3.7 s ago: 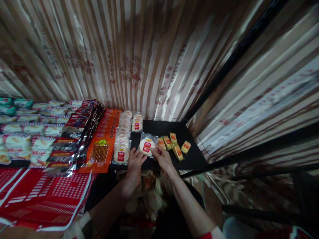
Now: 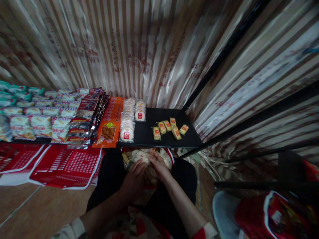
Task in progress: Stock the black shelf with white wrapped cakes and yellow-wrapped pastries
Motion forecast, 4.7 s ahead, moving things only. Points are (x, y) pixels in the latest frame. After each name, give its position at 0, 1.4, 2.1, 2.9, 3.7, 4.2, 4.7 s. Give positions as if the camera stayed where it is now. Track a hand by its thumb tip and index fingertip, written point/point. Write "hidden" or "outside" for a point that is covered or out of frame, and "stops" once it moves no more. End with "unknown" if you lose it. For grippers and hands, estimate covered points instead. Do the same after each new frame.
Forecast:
white wrapped cake with red label: (143, 159) (145, 122) (141, 119) stops
white wrapped cake with red label: hidden hidden hidden hidden (142, 157) (146, 154) (147, 150)
left hand: (142, 178)/(149, 168) (147, 133)/(147, 128) (144, 127)/(144, 124) (147, 134)/(147, 129) (139, 165)/(140, 157) (142, 158)/(139, 149) (143, 150)/(143, 146)
right hand: (148, 156)/(148, 152) (149, 123)/(149, 123) (146, 120)/(147, 121) (148, 123)/(148, 120) (149, 153)/(146, 148) (154, 155)/(151, 153) (151, 151)/(151, 150)

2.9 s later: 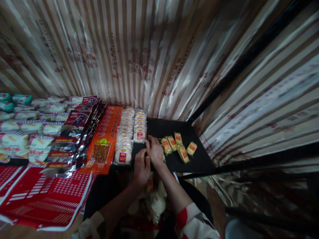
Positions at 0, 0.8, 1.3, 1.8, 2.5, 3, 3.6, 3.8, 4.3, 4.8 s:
white wrapped cake with red label: hidden (140, 185) (145, 185) (146, 182) (150, 155) (143, 146) (140, 141) stops
left hand: (146, 157)/(147, 150) (136, 196)/(138, 182) (139, 189)/(137, 174) (142, 180)/(141, 173) (146, 182)/(145, 167) (146, 167)/(145, 157) (143, 155)/(141, 147) (144, 154)/(142, 146) (144, 153)/(143, 145) (143, 171)/(147, 163)
right hand: (148, 141)/(148, 137) (149, 179)/(145, 171) (155, 187)/(151, 182) (152, 186)/(151, 180) (154, 156)/(154, 156) (148, 147)/(147, 147) (145, 142)/(146, 142) (146, 141)/(146, 142) (146, 141)/(146, 140) (149, 156)/(146, 151)

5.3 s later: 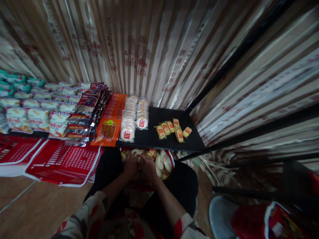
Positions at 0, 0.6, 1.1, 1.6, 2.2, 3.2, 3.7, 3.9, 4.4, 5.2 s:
white wrapped cake with red label: (139, 159) (138, 160) (141, 155) (145, 151) (147, 133) (142, 128) stops
left hand: (136, 162)/(140, 156) (135, 157)/(136, 159) (137, 150)/(136, 145) (142, 148)/(141, 147) (146, 148)/(146, 139) (145, 144)/(145, 134) (142, 157)/(146, 155) (137, 166)/(139, 160) (132, 167)/(137, 165) (139, 154)/(143, 150)
right hand: (143, 159)/(138, 156) (143, 159)/(139, 154) (145, 153)/(144, 151) (150, 150)/(150, 149) (151, 135)/(151, 135) (147, 129)/(148, 129) (151, 147)/(149, 144) (146, 164)/(142, 159) (144, 168)/(140, 164) (145, 159)/(143, 155)

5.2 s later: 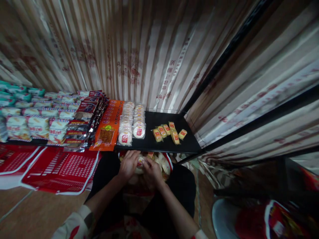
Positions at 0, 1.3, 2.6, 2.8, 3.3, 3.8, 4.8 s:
white wrapped cake with red label: (141, 161) (139, 137) (140, 136) stops
left hand: (137, 157)/(141, 153) (142, 152)/(143, 143) (143, 149)/(143, 141) (142, 151)/(144, 147) (145, 174)/(149, 170) (148, 177)/(153, 176) (143, 161)/(145, 157)
right hand: (143, 161)/(141, 159) (143, 132)/(144, 131) (142, 137)/(143, 131) (145, 140)/(146, 134) (160, 168)/(161, 161) (165, 168)/(165, 166) (157, 160)/(161, 150)

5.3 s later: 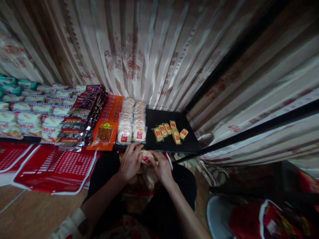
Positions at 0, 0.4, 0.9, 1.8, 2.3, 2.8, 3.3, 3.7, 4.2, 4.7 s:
white wrapped cake with red label: (146, 157) (142, 143) (140, 141) (140, 136) stops
white wrapped cake with red label: hidden hidden hidden hidden hidden hidden hidden (162, 160) (152, 167) (144, 156)
left hand: (141, 153)/(144, 147) (138, 155)/(141, 149) (137, 153)/(140, 146) (141, 148)/(141, 140) (131, 142)/(128, 132) (143, 165)/(147, 160) (148, 177)/(154, 173) (148, 173)/(154, 167) (148, 165)/(145, 159) (142, 158)/(138, 159)
right hand: (150, 157)/(148, 152) (146, 143)/(146, 142) (143, 142)/(146, 137) (143, 137)/(147, 133) (140, 137)/(145, 130) (151, 149)/(152, 144) (160, 163)/(160, 162) (169, 161)/(167, 162) (161, 157)/(160, 158) (148, 157)/(148, 154)

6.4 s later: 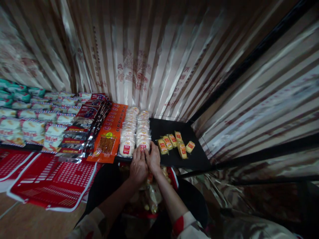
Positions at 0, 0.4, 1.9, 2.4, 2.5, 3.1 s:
white wrapped cake with red label: hidden hidden (138, 183) (140, 183) (142, 180) (143, 179)
left hand: (143, 161)/(144, 150) (143, 158)/(144, 148) (134, 190)/(137, 185) (137, 183)/(138, 181) (137, 179)/(139, 177) (136, 170)/(138, 168)
right hand: (146, 148)/(150, 142) (146, 147)/(150, 140) (144, 190)/(138, 185) (143, 186)/(140, 181) (143, 182)/(142, 178) (147, 179)/(146, 177)

